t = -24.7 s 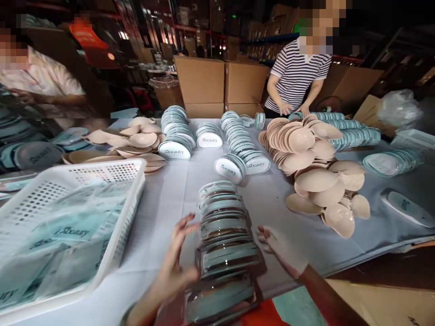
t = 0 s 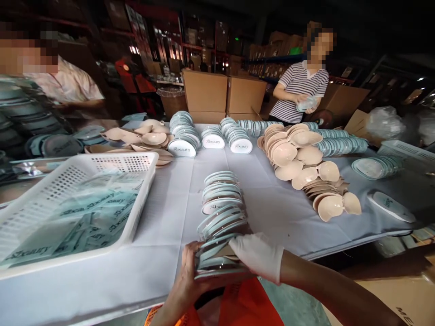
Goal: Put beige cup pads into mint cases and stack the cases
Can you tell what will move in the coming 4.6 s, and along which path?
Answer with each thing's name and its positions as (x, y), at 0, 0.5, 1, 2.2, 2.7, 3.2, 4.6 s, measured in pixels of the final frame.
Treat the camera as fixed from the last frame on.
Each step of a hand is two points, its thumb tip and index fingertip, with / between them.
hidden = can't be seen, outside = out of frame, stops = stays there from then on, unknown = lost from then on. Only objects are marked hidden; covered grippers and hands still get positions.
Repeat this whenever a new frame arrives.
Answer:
row of mint cases with clear covers: (222, 226) (226, 224) (226, 211) (228, 213) (225, 222) (231, 224) (229, 236)
left hand: (218, 274)/(206, 246) (214, 265)/(207, 241) (205, 240)/(191, 212) (217, 188)/(221, 189) (224, 191)/(226, 194) (227, 189)/(229, 194) (226, 198)/(224, 186)
right hand: (248, 253)/(243, 251) (255, 221)/(246, 222) (241, 174)/(240, 166) unknown

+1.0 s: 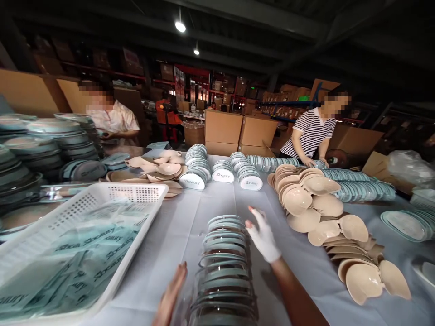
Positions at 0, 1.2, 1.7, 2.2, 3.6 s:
row of mint cases with clear covers: (224, 270) (226, 272) (222, 283) (228, 292) (225, 309)
left hand: (193, 312)/(184, 267) (218, 235)/(222, 235) (225, 240)/(228, 242) (228, 242)/(231, 244) (226, 251)/(227, 231)

